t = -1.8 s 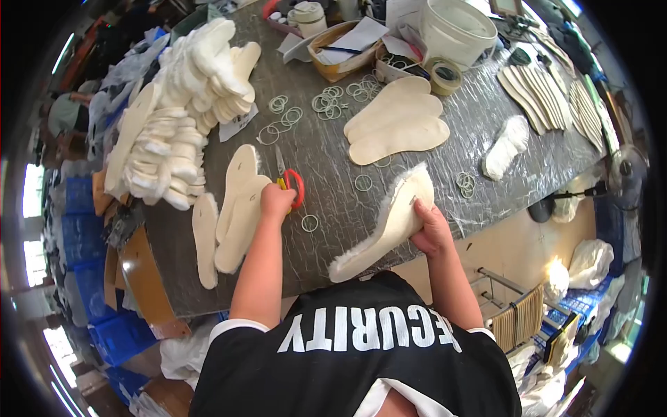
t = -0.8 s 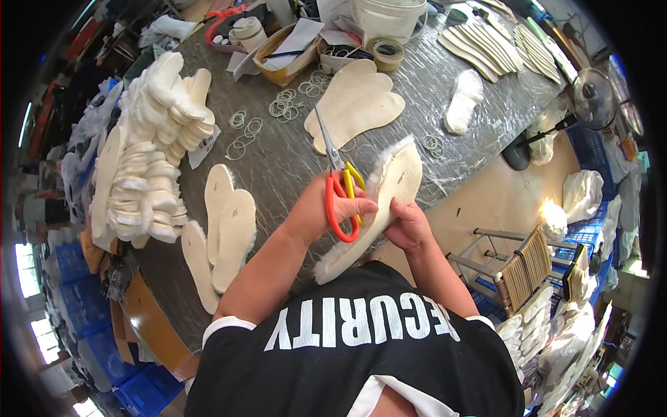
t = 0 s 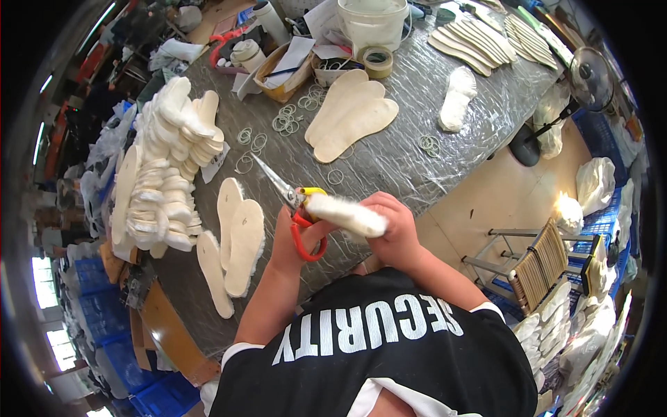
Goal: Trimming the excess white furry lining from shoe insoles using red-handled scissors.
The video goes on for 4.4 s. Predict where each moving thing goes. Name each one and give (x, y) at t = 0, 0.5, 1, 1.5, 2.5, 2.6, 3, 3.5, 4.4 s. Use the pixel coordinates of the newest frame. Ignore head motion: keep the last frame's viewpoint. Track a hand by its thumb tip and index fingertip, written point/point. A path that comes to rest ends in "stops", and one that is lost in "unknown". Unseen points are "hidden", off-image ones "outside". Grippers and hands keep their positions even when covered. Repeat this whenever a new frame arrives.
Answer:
scissors with red and yellow handles: (295, 200) (283, 221) stops
cream insole with white furry lining: (346, 216) (368, 223) (372, 224) (364, 247) (352, 235) (353, 237) (352, 246) (356, 261) (348, 256)
left hand: (335, 223)/(328, 199) (287, 238)/(276, 231) (331, 246)/(321, 243) (321, 233)/(319, 232) (326, 211)/(313, 197) (329, 212)/(326, 201) (335, 225)/(338, 221) (342, 259)/(342, 257) (344, 280)/(348, 276)
right hand: (363, 223)/(356, 215) (358, 257)/(354, 229) (361, 245)/(350, 212) (351, 243)/(352, 217) (353, 226)/(349, 214) (352, 229)/(346, 218) (350, 212)/(340, 218) (335, 237)/(337, 237) (343, 252)/(348, 248)

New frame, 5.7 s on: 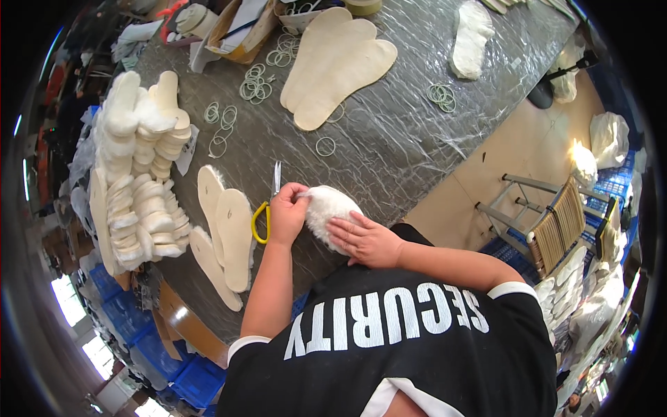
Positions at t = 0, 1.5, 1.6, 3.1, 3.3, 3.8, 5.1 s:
scissors with red and yellow handles: (273, 196) (273, 196) (273, 196) (273, 196) (273, 196) (281, 197) (353, 189)
cream insole with white furry lining: (336, 219) (333, 215) (334, 213) (367, 196) (374, 194) (365, 199) (400, 202)
left hand: (309, 197)/(308, 193) (307, 187)/(306, 185) (307, 186)/(306, 183) (318, 209)/(318, 196) (318, 205)/(318, 199) (278, 196)/(269, 194) (378, 217)/(348, 186)
right hand: (352, 261)/(330, 239) (338, 266)/(322, 221) (340, 263)/(325, 220) (350, 232)/(335, 198) (348, 236)/(333, 191) (358, 196)/(347, 177) (420, 200)/(395, 168)

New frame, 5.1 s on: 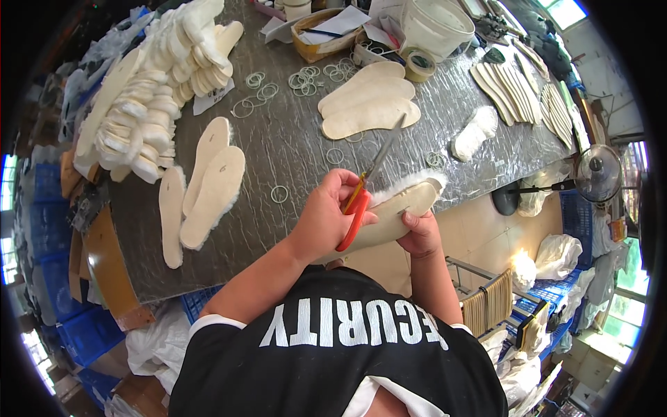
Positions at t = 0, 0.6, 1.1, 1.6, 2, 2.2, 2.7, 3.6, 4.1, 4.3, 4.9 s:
scissors with red and yellow handles: (362, 188) (327, 201) (326, 243) (323, 236) (321, 243) (316, 211) (300, 207) (324, 244) stops
cream insole with white furry lining: (389, 214) (380, 220) (380, 222) (369, 225) (365, 234) (361, 234) (367, 234) (372, 229) (375, 234) (374, 235) (369, 238)
left hand: (372, 216)/(358, 184) (332, 222)/(323, 185) (324, 256)/(324, 218) (314, 247)/(313, 206) (315, 251)/(318, 211) (334, 243)/(329, 195) (321, 225)/(311, 178) (317, 255)/(320, 215) (326, 264)/(329, 224) (326, 264)/(329, 224) (321, 261)/(325, 223)
right hand: (405, 217)/(390, 191) (416, 207)/(407, 189) (416, 209)/(407, 188) (384, 223)/(380, 200) (379, 240)/(369, 213) (375, 241)/(364, 211) (381, 233)/(371, 212) (383, 229)/(380, 207) (384, 230)/(380, 212) (384, 231)/(379, 212) (375, 235)/(368, 217)

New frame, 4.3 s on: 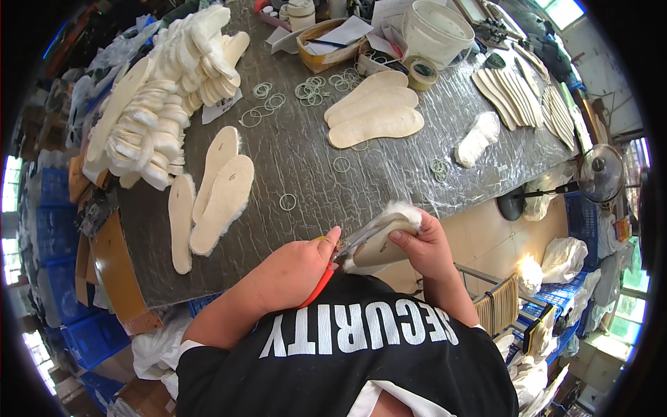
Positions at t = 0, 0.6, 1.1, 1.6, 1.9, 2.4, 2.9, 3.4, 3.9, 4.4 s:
scissors with red and yellow handles: (338, 253) (336, 252) (324, 251) (316, 254) (317, 252) (311, 260) (303, 261) (298, 267) (296, 267) (291, 270)
cream insole with white furry lining: (380, 240) (376, 243) (369, 244) (368, 250) (366, 255) (366, 261) (362, 261) (360, 266) (357, 269) (354, 269)
left hand: (334, 268)/(337, 230) (329, 266)/(333, 229) (320, 265)/(323, 226) (305, 266)/(311, 234) (303, 264)/(312, 227) (296, 272)/(308, 244) (293, 275)/(299, 244) (286, 276)/(297, 248) (283, 278)/(295, 252) (285, 281)/(297, 257)
right hand: (390, 236)/(386, 217) (381, 240)/(375, 222) (370, 242)/(361, 229) (365, 246)/(354, 236) (358, 252)/(350, 240) (359, 259)/(357, 250) (362, 260)/(364, 255) (358, 266)/(366, 258) (354, 270)/(351, 261) (357, 269)/(355, 261)

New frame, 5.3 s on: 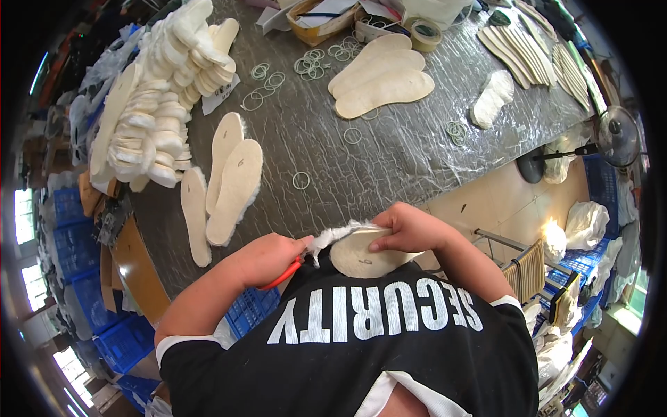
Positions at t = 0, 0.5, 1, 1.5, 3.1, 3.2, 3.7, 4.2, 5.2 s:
scissors with red and yellow handles: (304, 255) (308, 249) (310, 249) (315, 248) stops
left hand: (291, 258)/(306, 238) (298, 256)/(310, 237) (295, 257)/(310, 234) (300, 256)/(317, 229) (295, 262)/(310, 235) (298, 263)/(312, 235) (299, 261)/(313, 232) stops
right hand: (373, 251)/(372, 242) (373, 244)/(382, 234) (372, 249)/(376, 236) (376, 244)/(380, 231) unknown

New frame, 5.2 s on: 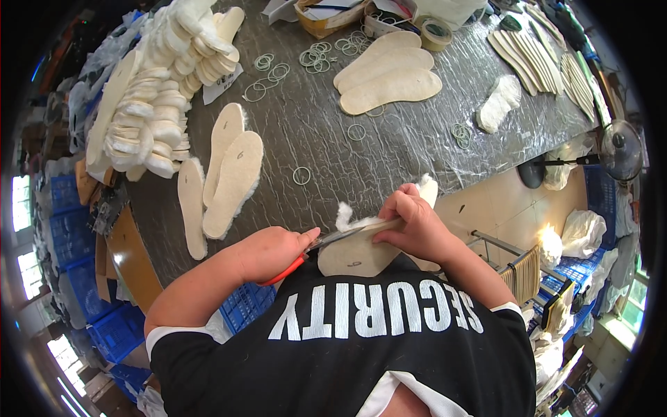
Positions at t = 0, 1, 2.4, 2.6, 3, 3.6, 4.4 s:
scissors with red and yellow handles: (315, 246) (319, 242) (357, 101) (347, 156) (363, 191) (362, 194) (352, 197)
cream insole with white furry lining: (373, 240) (373, 240) (391, 192) (422, 164) (427, 197) (416, 206) (399, 212)
left hand: (302, 259)/(313, 230) (300, 252)/(317, 225) (377, 133)/(371, 72) (347, 176)/(343, 116) (346, 195)/(362, 147) (341, 189)/(359, 148) (330, 195)/(349, 155)
right hand: (377, 240)/(389, 218) (375, 244)/(391, 220) (412, 173)/(393, 152) (446, 176)/(450, 158) (447, 204)/(447, 182) (431, 212)/(440, 190) (416, 216)/(422, 184)

